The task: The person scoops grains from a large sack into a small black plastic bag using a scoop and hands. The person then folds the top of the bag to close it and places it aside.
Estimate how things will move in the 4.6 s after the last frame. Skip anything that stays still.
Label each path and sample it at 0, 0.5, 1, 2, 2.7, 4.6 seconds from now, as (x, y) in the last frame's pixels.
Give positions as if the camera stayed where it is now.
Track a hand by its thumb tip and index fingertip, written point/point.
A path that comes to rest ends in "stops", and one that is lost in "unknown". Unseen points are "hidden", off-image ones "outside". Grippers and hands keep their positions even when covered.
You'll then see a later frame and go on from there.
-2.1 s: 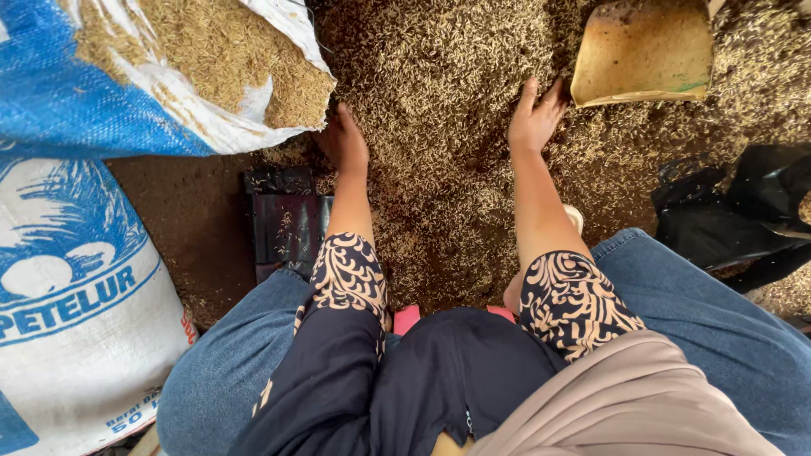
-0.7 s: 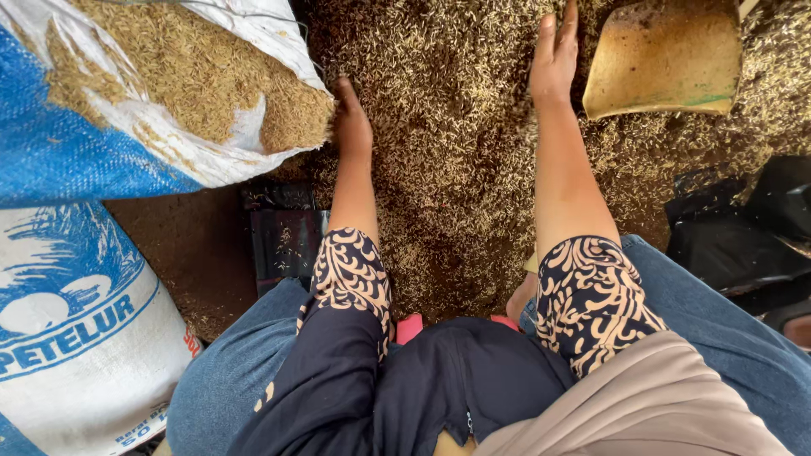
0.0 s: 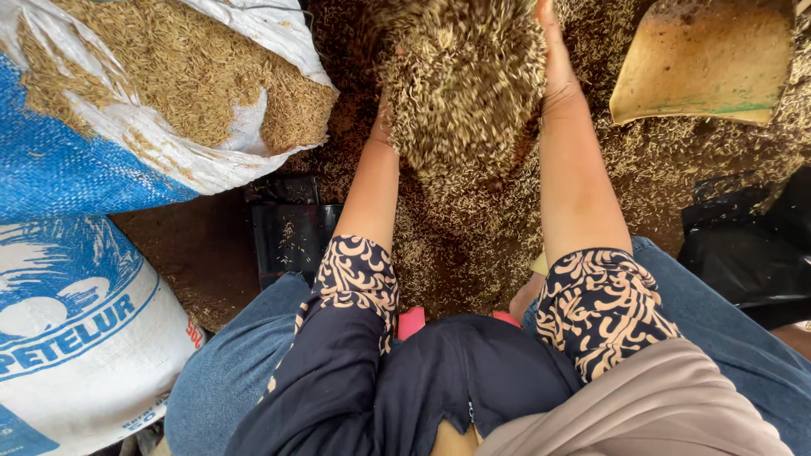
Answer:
pile of rice husks mixed with soil: (463, 82) (460, 71) (461, 70) (458, 62) (453, 55) (468, 79)
left hand: (405, 49)/(438, 45) (347, 16)/(303, 7) (389, 39)/(385, 28) (388, 45)/(377, 20) outside (369, 16)/outside
right hand: (549, 0)/(544, 3) outside outside outside outside outside

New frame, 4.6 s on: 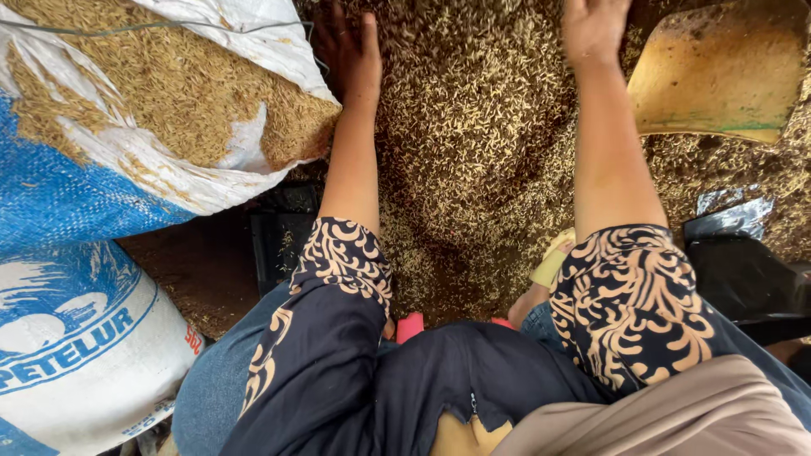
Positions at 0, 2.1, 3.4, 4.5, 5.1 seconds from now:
pile of rice husks mixed with soil: (471, 89) (443, 109) (443, 109) (467, 104) (442, 117)
left hand: (371, 22)/(331, 1) (271, 131)/(296, 96) (410, 106)/(387, 85) (414, 72)/(412, 35) (353, 71)/(318, 39)
right hand: outside (261, 121)/(265, 92) (465, 99)/(456, 77) (495, 33)/(509, 15) (428, 108)/(427, 63)

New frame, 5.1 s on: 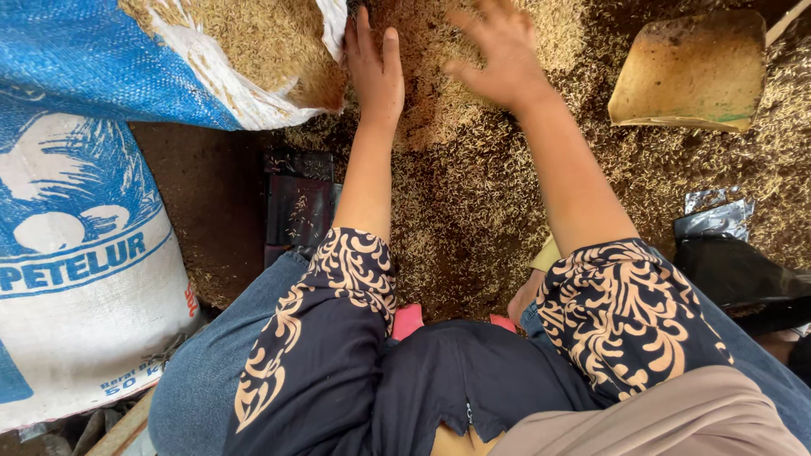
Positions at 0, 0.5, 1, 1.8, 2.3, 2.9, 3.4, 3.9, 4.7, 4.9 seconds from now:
pile of rice husks mixed with soil: (469, 82) (488, 69) (493, 72) (491, 67) (491, 62) (491, 55) (492, 86) (486, 94) (465, 81) (475, 85)
left hand: (391, 35)/(360, 6) (402, 33)/(392, 41) (416, 23)/outside (434, 16)/outside unknown
right hand: (459, 68)/(461, 30) outside outside outside unknown

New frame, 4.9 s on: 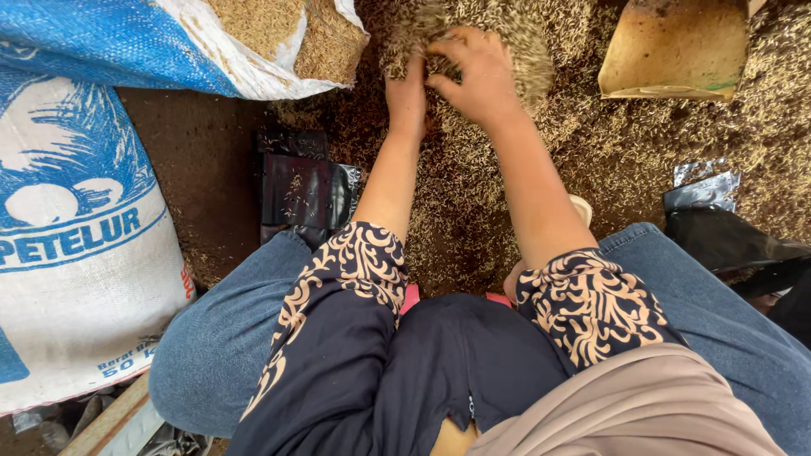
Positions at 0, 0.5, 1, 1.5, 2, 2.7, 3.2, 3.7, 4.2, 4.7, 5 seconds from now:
pile of rice husks mixed with soil: (469, 51) (463, 65) (472, 81) (479, 49) (474, 63) (496, 52) (470, 84) (474, 76) (468, 94) (458, 99) (466, 59)
left hand: (421, 46)/(421, 52) (420, 46)/(409, 26) (415, 77)/(382, 76) (441, 42)/(414, 47) (376, 47)/(382, 67) (442, 16)/(418, 1) (400, 94)/(367, 91) (423, 61)/(406, 51) (407, 128)/(374, 139) (427, 115)/(404, 123) (431, 64)/(399, 63)
right hand: (437, 81)/(443, 45) (491, 36)/(494, 14) (546, 56)/(557, 70) (534, 14)/(533, 18) outside outside (546, 83)/(566, 86) (542, 55)/(537, 69) (520, 131)/(555, 139) (485, 115)/(505, 120) (510, 50)/(516, 33)

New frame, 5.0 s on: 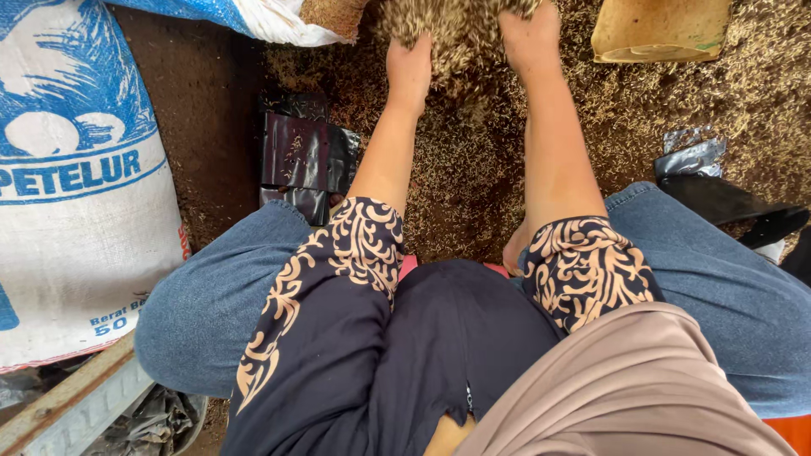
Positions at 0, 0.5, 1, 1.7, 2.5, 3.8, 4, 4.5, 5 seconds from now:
pile of rice husks mixed with soil: (463, 32) (475, 59) (477, 57) (474, 55) (485, 37) (485, 37) (485, 37) (450, 62) (468, 50)
left hand: (430, 30)/(398, 32) (430, 61)/(404, 35) (486, 53)/(474, 21) (452, 13)/(452, 29) (292, 43)/(314, 23) (438, 60)/(424, 42) (393, 75)/(377, 62) (392, 62)/(361, 61) (441, 41)/(431, 15)
right hand: (506, 14)/outside outside outside/(482, 1) (482, 9)/outside (326, 24)/outside (426, 26)/(409, 12) (399, 33)/(355, 7) (518, 56)/(538, 60) (504, 28)/(517, 37)

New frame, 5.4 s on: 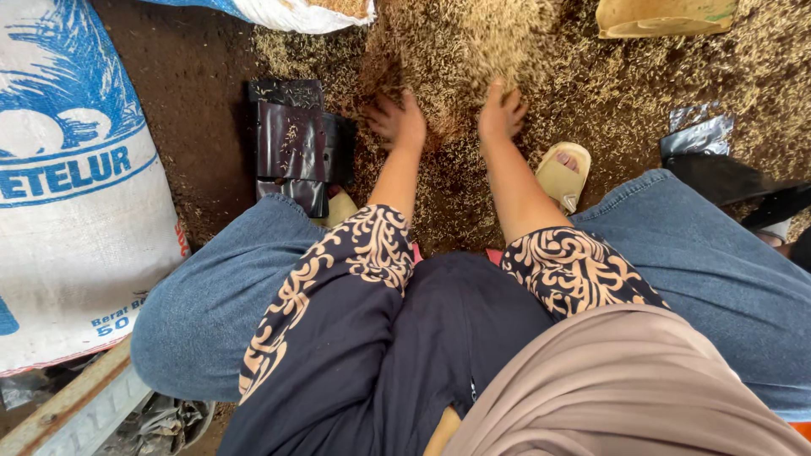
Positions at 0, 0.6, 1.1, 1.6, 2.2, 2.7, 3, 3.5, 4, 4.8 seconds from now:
pile of rice husks mixed with soil: (463, 57) (464, 59) (451, 76) (454, 45) (478, 7) (478, 7) (478, 7) (467, 34) (481, 30) (470, 22)
left hand: (408, 82)/(374, 86) (419, 57)/(394, 57) (443, 104)/(423, 107) (396, 19)/(384, 19) outside (374, 11)/outside (412, 31)/(411, 8) outside (439, 4)/outside outside
right hand: (496, 73)/(518, 83) (512, 58)/(531, 65) (445, 100)/(460, 103) outside outside (451, 20)/(442, 19) (440, 33)/(442, 4) (538, 20)/(557, 18) (538, 3)/outside outside

